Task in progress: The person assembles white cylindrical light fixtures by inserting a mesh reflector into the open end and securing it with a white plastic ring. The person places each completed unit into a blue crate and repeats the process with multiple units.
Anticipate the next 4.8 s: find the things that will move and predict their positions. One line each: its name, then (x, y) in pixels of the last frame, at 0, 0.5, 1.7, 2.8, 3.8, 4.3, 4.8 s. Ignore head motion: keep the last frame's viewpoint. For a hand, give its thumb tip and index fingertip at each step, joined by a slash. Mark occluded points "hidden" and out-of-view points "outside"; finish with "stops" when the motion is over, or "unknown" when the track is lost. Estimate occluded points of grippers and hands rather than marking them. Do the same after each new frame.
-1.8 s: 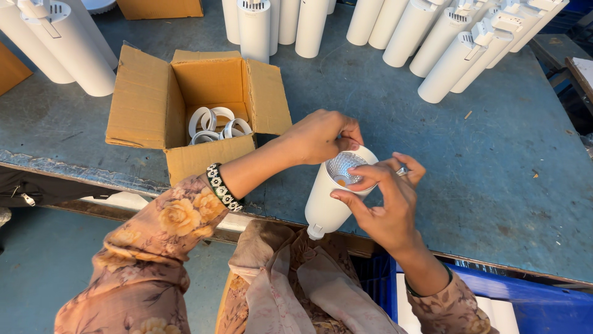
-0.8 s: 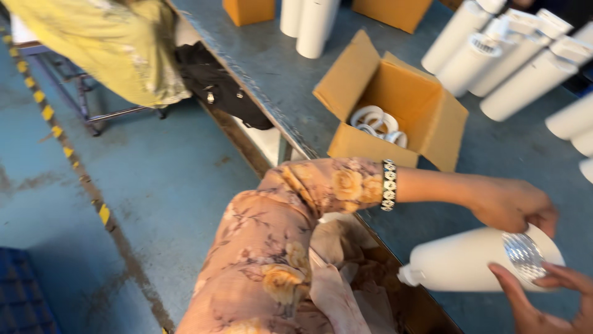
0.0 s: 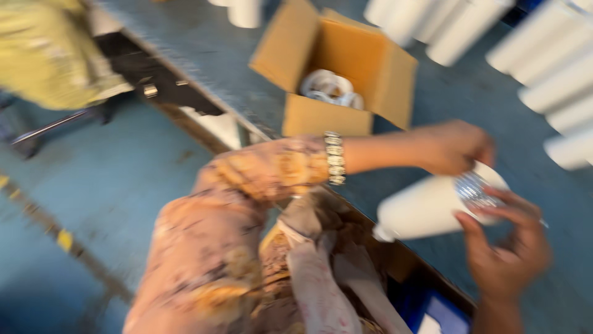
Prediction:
white cylindrical light fixture with reflector and ring: (437, 204) (431, 211) (423, 198) (429, 196) (428, 199) stops
left hand: (471, 170)/(486, 169) (458, 172)/(478, 170) (441, 167)/(459, 162) (442, 159)/(451, 154) (442, 169)/(460, 164) (445, 172)/(464, 167) (452, 171)/(462, 168)
right hand: (458, 214)/(483, 215) (431, 204)/(468, 194) (425, 212)/(463, 196) (437, 211)/(460, 205) (426, 213)/(464, 194) (423, 217)/(468, 198) (418, 222)/(468, 201)

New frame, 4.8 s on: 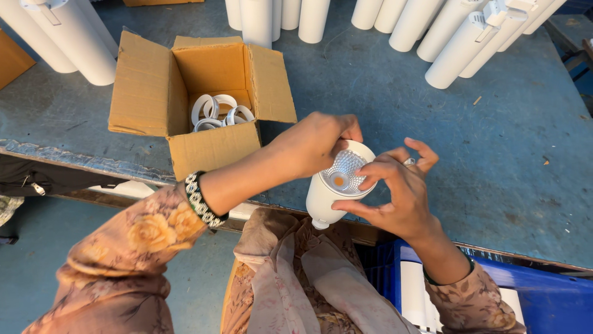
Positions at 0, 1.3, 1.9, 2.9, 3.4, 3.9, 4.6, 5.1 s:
white cylindrical light fixture with reflector and ring: (335, 184) (338, 183) (335, 184) (336, 181) (343, 185) (334, 185) (327, 188) (333, 239)
left hand: (346, 147)/(353, 140) (340, 151)/(350, 142) (338, 155)/(348, 145) (351, 141)/(349, 137) (361, 189)/(368, 152) (348, 198)/(365, 150) (325, 200)/(336, 163) (334, 232)/(341, 210)
right hand: (336, 206)/(362, 170) (338, 204)/(375, 161) (336, 207)/(366, 171) (338, 198)/(358, 166) (324, 210)/(349, 151) (306, 204)/(339, 147) (304, 215)/(335, 154) (314, 264)/(328, 207)

